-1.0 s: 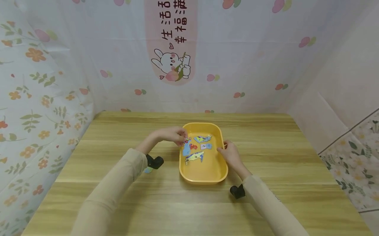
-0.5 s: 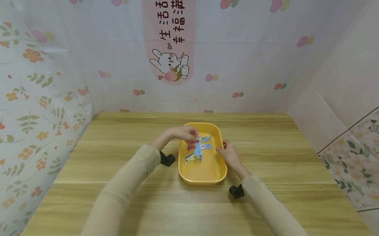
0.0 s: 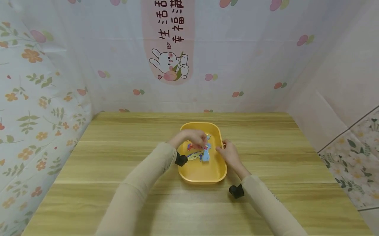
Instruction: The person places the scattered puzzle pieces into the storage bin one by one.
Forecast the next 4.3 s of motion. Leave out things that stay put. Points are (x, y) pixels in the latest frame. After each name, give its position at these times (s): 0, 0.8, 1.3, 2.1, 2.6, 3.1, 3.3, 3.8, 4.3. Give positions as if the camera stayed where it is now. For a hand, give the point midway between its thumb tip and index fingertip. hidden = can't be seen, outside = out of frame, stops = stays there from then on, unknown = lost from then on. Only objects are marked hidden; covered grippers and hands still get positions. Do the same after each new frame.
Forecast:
blue, green and red puzzle piece: (147, 168) (147, 168) (147, 168) (147, 168) (147, 168) (149, 166) (152, 165) stops
left hand: (207, 148) (211, 151) (210, 148) (178, 134) (153, 155) (149, 170) (149, 170) (150, 170) (150, 163)

